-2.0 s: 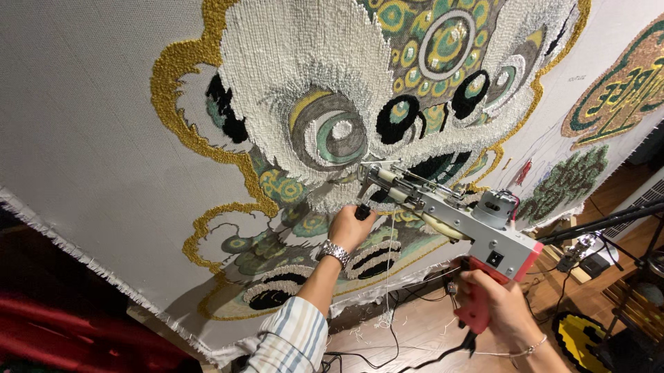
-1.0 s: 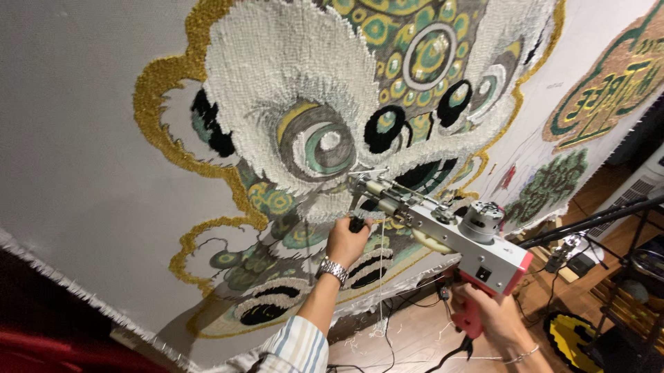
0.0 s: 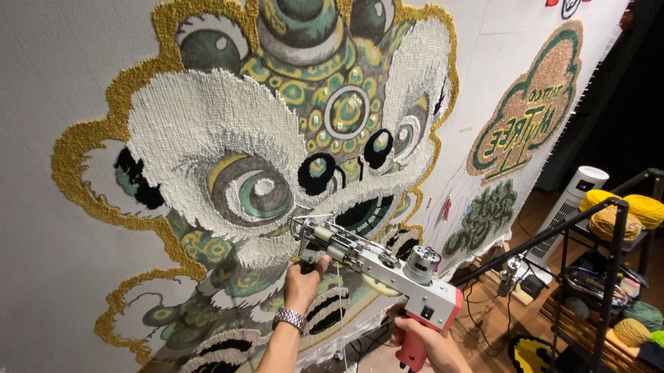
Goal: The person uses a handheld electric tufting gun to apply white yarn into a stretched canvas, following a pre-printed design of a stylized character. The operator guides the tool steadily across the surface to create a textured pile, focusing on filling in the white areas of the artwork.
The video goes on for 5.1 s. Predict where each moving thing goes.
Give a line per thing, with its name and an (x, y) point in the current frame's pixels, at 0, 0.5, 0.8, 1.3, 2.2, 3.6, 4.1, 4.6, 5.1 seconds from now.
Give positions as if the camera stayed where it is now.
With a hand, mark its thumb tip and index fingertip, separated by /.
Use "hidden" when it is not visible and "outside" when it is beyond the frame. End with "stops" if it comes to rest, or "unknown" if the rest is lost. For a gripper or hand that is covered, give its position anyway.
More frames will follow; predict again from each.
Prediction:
silver and red electric tufting gun: (389, 276) (406, 281) (408, 279) (391, 273) (365, 270) (344, 257) (325, 252) (328, 249) (332, 246)
left hand: (327, 258)/(317, 274) (342, 267)/(329, 284) (343, 268)/(330, 284) (329, 267)/(317, 282) (303, 261)/(295, 273) (280, 252)/(269, 263) (266, 240)/(254, 248) (263, 236)/(254, 242) (265, 234)/(257, 240)
right hand: (401, 319)/(399, 315) (419, 325)/(420, 316) (420, 326)/(412, 319) (404, 315)/(400, 313) (369, 319)/(361, 313) (331, 298)/(323, 294) (306, 291)/(300, 289) (311, 288)/(306, 287) (316, 286)/(311, 286)

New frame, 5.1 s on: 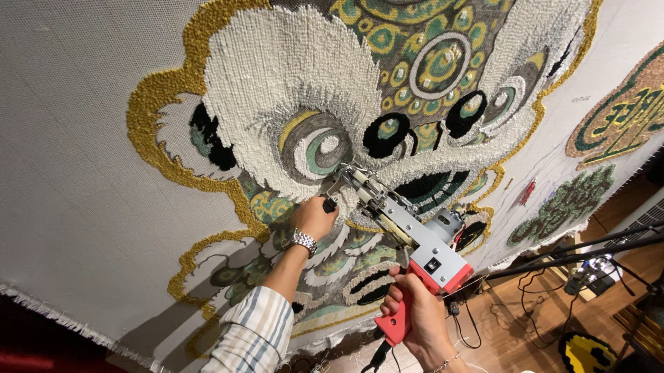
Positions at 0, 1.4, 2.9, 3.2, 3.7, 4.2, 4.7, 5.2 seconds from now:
silver and red electric tufting gun: (416, 232) (424, 227) (429, 220) (431, 218) (434, 222) (475, 226) (512, 237) (490, 245)
left hand: (338, 209)/(328, 214) (346, 199)/(335, 205) (353, 193)/(341, 201) (354, 190)/(345, 195) (358, 192)/(350, 202) (408, 208)/(404, 210) (430, 220)/(429, 217) (413, 238)/(414, 241)
right hand: (402, 276)/(394, 274) (410, 269)/(402, 264) (420, 262)/(413, 259) (420, 263)/(413, 259) (424, 265)/(418, 262) (480, 281)/(466, 265) (527, 300)/(503, 282) (508, 302)/(490, 292)

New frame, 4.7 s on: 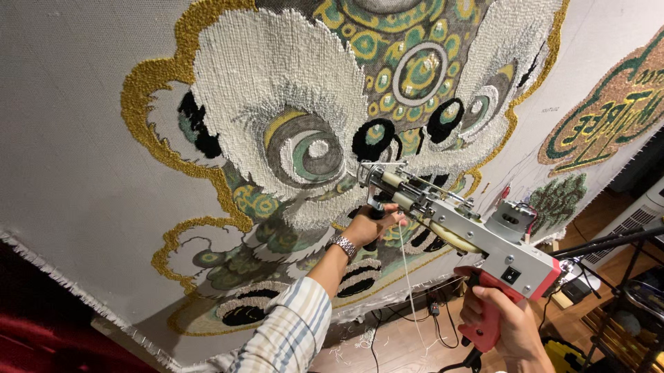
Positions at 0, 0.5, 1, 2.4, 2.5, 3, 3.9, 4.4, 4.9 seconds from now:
silver and red electric tufting gun: (472, 232) (452, 239) (436, 235) (426, 239) (424, 240) (417, 242) (410, 238) (391, 230) (383, 220)
left hand: (399, 214)/(401, 212) (382, 231)/(384, 234) (365, 237)/(367, 241) (356, 244)/(357, 246) (356, 242)/(356, 245) (357, 234)/(355, 238) (355, 229)/(354, 234) (334, 218)/(326, 226) (304, 215)/(297, 218)
right hand: (478, 289)/(460, 274) (463, 292)/(449, 283) (444, 284)/(423, 274) (433, 289)/(423, 283) (434, 290)/(430, 288) (424, 288)/(422, 277) (418, 277)/(416, 262) (422, 261)/(416, 223) (420, 225)/(407, 198)

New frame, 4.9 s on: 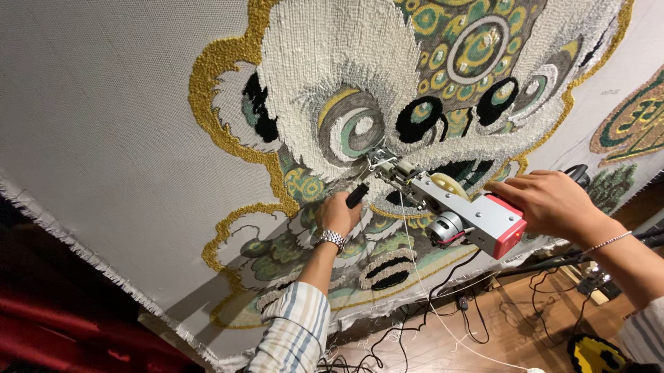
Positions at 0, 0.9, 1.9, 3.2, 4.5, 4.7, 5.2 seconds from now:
silver and red electric tufting gun: (452, 207) (452, 205) (452, 202) (446, 200) (441, 197) stops
left hand: (362, 202)/(353, 205) (360, 199)/(354, 204) (360, 203)/(356, 206) (350, 205)/(346, 209) (341, 203)/(332, 202) stops
right hand: (500, 213)/(485, 184) (502, 204)/(484, 183) (499, 197)/(481, 176) (491, 204)/(474, 180) (483, 218)/(471, 190) (479, 219)/(470, 190) (476, 221)/(469, 192)

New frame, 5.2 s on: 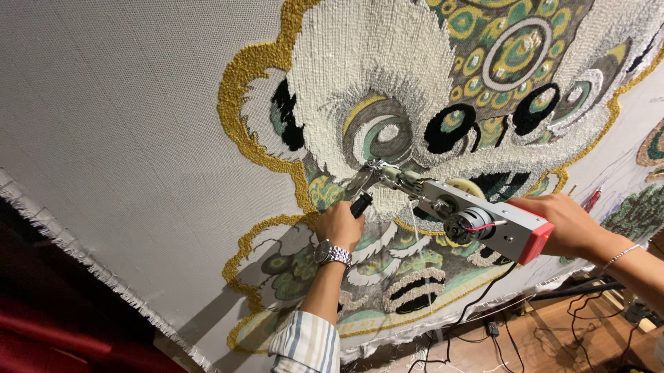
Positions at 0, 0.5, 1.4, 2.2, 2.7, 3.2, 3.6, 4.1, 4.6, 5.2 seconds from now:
silver and red electric tufting gun: (467, 212) (466, 210) (460, 214) (461, 219) (516, 234) (599, 245) (634, 261) (602, 277) (579, 282) (581, 279)
left hand: (362, 215)/(353, 214) (359, 215)/(351, 212) (351, 215)/(345, 214) (361, 218)/(353, 218) (439, 222)/(444, 225) (495, 236)/(494, 231) (415, 201)/(408, 177) (397, 174)/(396, 154) (400, 178)/(391, 151) (460, 260)/(446, 223)
right hand: (511, 239)/(503, 207) (509, 242)/(504, 211) (497, 251)/(495, 227) (501, 255)/(494, 228) (548, 281)/(549, 270) (618, 306)/(599, 283) (656, 335)/(622, 292) (632, 348)/(610, 307) (612, 355)/(591, 327) (604, 352)/(564, 314)

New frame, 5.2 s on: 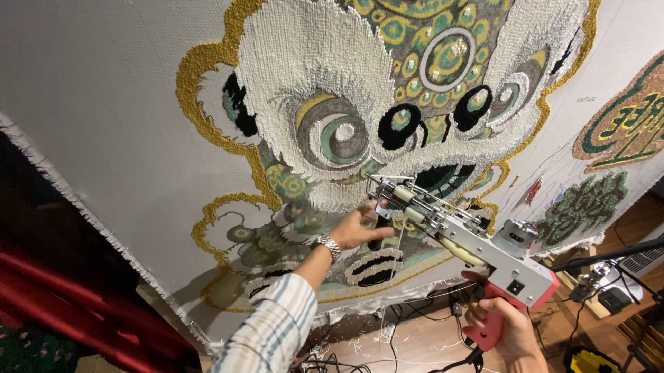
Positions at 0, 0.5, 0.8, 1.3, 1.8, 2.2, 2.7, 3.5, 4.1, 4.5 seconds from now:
silver and red electric tufting gun: (479, 247) (477, 254) (476, 255) (466, 253) (458, 244) (442, 225) (428, 214) (423, 207) (424, 203) (429, 202)
left hand: (388, 231)/(382, 201) (393, 253)/(394, 256) (387, 249)/(392, 252) (387, 249)/(383, 256) (378, 244)/(377, 247) (369, 227)/(372, 222) (369, 212)/(367, 215) (374, 206)/(373, 208) stops
right hand: (486, 304)/(466, 277) (487, 313)/(465, 286) (484, 312)/(464, 287) (474, 307)/(455, 285) (466, 301)/(449, 276) (454, 278)/(443, 255) (459, 256)/(460, 235) (461, 239)/(457, 202) (464, 232)/(456, 188) (468, 231)/(457, 188)

